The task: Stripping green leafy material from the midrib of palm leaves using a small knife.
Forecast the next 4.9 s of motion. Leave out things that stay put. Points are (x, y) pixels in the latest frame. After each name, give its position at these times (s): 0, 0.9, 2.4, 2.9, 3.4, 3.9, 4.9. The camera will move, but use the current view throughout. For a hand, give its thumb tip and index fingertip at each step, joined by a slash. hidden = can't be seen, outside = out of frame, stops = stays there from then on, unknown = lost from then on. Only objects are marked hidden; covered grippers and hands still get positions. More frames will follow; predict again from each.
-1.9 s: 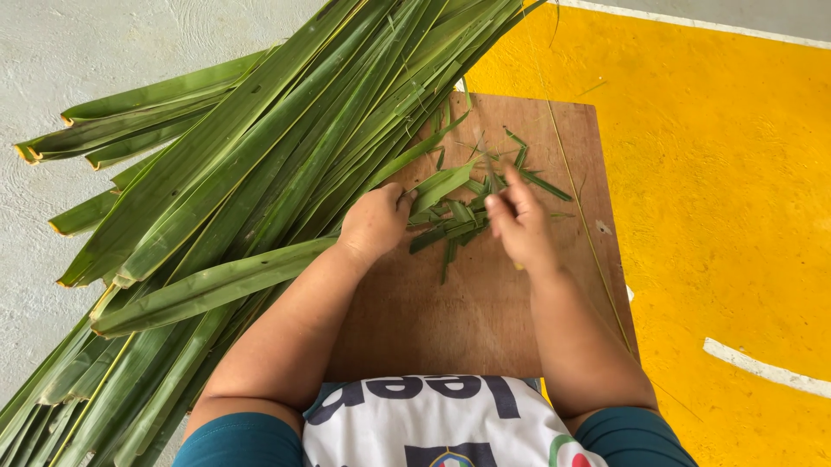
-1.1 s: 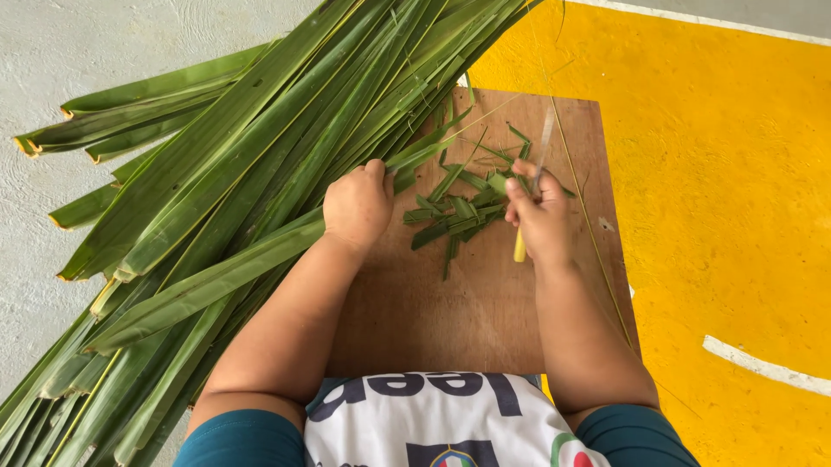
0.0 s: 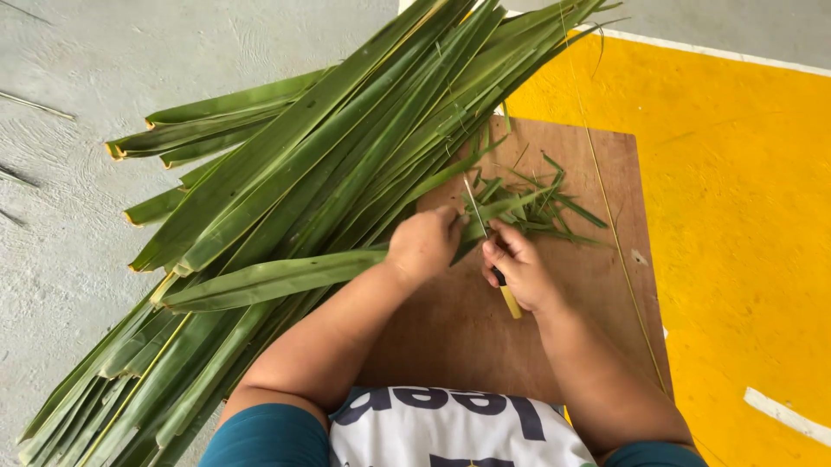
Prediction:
small knife with yellow handle: (491, 246) (504, 217) (489, 245) (489, 234) (517, 232) (576, 211) (507, 240)
left hand: (461, 219)/(449, 226) (473, 226)/(468, 246) (458, 248)/(466, 225) (454, 248)/(466, 221) (453, 246)/(463, 222) (437, 224)/(439, 206) (437, 211)/(418, 223)
right hand: (488, 248)/(480, 228) (501, 236)/(511, 209) (483, 242)/(495, 214) (486, 233)/(496, 225) (519, 218)/(515, 226) (576, 199)/(573, 197) (508, 229)/(509, 205)

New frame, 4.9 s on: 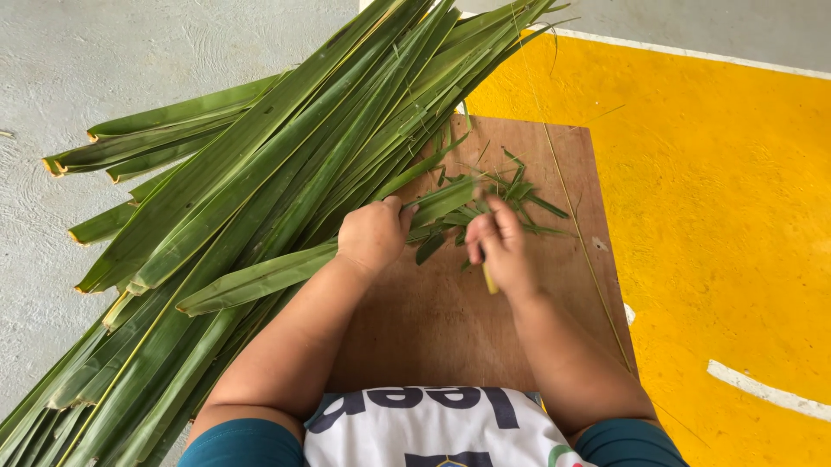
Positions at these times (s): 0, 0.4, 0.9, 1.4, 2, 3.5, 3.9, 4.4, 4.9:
small knife with yellow handle: (483, 231) (459, 241) (455, 233) (484, 212) (542, 190) (520, 205) (465, 243) (466, 235) (472, 235)
single green palm leaf: (340, 252) (356, 250) (367, 250) (365, 249) (359, 250) (357, 250) (367, 247) (386, 242) (389, 244)
left hand: (412, 206)/(394, 219) (424, 210)/(404, 225) (422, 209)/(407, 229) (423, 210)/(411, 233) (413, 209)/(401, 228) (417, 215)/(406, 215) (419, 211)/(403, 225) (425, 214)/(409, 234) (427, 220)/(425, 231)
right hand: (483, 220)/(483, 196) (453, 232)/(445, 220) (450, 241)/(449, 218) (475, 217)/(483, 187) (532, 192)/(545, 168) (513, 204)/(547, 171) (459, 234)/(451, 214) (459, 243)/(453, 208) (465, 244)/(460, 210)

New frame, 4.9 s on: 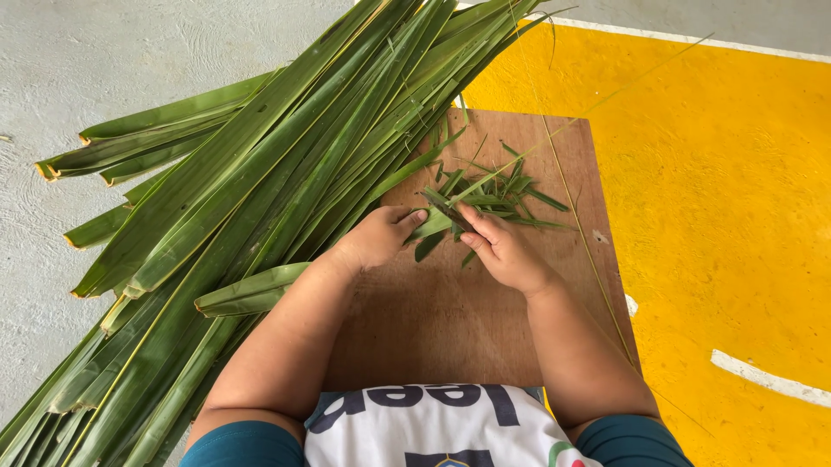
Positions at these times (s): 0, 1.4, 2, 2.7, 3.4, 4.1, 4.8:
small knife with yellow handle: (470, 228) (465, 228) (447, 239) (469, 209) (531, 187) (451, 244) (449, 235)
left hand: (424, 214)/(423, 225) (425, 227)/(411, 213) (415, 207)/(401, 219) (422, 208)/(412, 228) (408, 206)/(398, 221) (407, 220)/(397, 225) (416, 227)/(406, 227)
right hand: (463, 237)/(457, 203) (459, 229)/(449, 206) (443, 238)/(438, 208) (463, 216)/(468, 185) (526, 188)/(539, 161) (441, 246)/(438, 228) (442, 236)/(447, 226)

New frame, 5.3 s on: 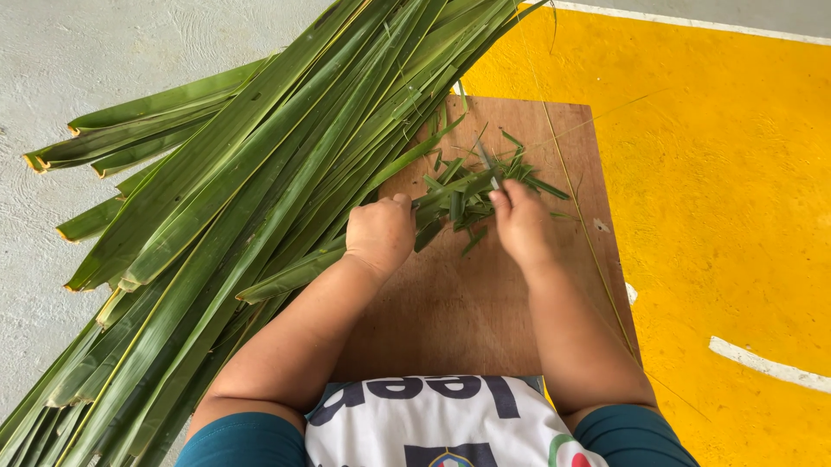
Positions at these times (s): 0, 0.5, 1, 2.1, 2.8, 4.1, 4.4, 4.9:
small knife with yellow handle: (501, 195) (451, 237) (464, 235) (464, 231) (459, 230) (587, 174) (469, 214) (447, 227)
single green palm leaf: (388, 227) (385, 226) (388, 230) (393, 230) (393, 230) (383, 215) (403, 215) (409, 223)
right hand: (492, 194)/(500, 187) (445, 240)/(442, 237) (460, 237)/(456, 241) (458, 234)/(454, 239) (454, 233)/(454, 234) (576, 173)/(579, 177) (468, 219)/(467, 209) (441, 231)/(436, 223)

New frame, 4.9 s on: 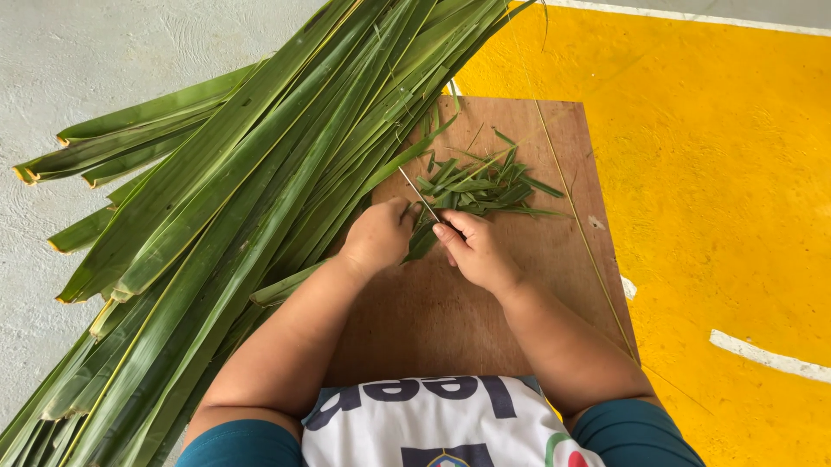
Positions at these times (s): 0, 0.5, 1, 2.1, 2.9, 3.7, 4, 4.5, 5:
small knife with yellow handle: (441, 224) (449, 221) (457, 207) (477, 210) (448, 224) (492, 184) (540, 170) (449, 236) (453, 230)
single green palm leaf: (404, 222) (411, 208) (415, 209) (431, 212) (433, 191) (436, 190) (433, 184) (442, 183) (443, 177)
left hand: (415, 210)/(405, 222) (413, 199)/(418, 211) (415, 200)/(417, 216) (424, 219)/(410, 221) (419, 201)/(418, 212) (425, 207)/(428, 220) (419, 202)/(415, 218) (424, 208)/(412, 217) (423, 207)/(423, 217)
right hand: (436, 228)/(430, 221) (446, 226)/(443, 208) (451, 219)/(457, 194) (478, 202)/(462, 192) (445, 228)/(440, 199) (483, 197)/(492, 166) (528, 176)/(542, 144) (445, 235)/(433, 201) (449, 238)/(440, 206)

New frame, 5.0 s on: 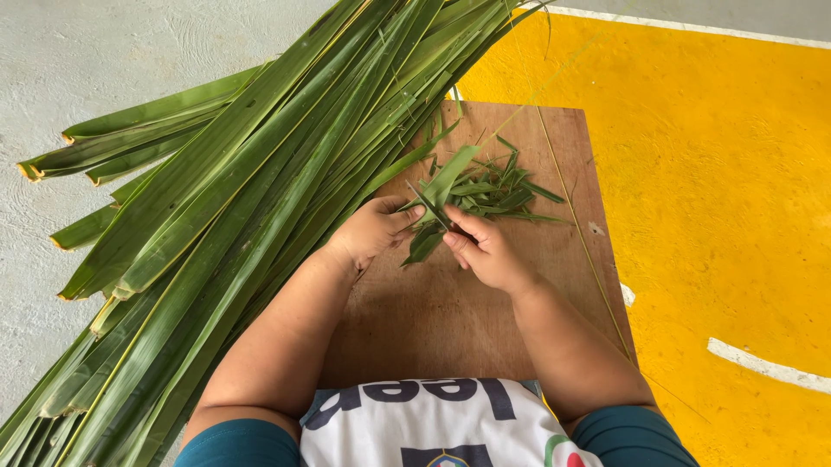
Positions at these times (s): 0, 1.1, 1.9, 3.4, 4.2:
small knife with yellow handle: (452, 232) (449, 237) (476, 200) (452, 180) (440, 209)
single green palm leaf: (443, 180) (439, 184) (443, 204) (432, 177) (429, 167)
left hand: (423, 210)/(423, 219) (412, 212)/(411, 215) (415, 219)/(406, 226) (410, 203)/(411, 180) (403, 199)/(400, 186)
right hand: (448, 240)/(439, 208) (445, 244)/(437, 218) (468, 213)/(479, 197) (444, 191)/(449, 170) (438, 213)/(437, 183)

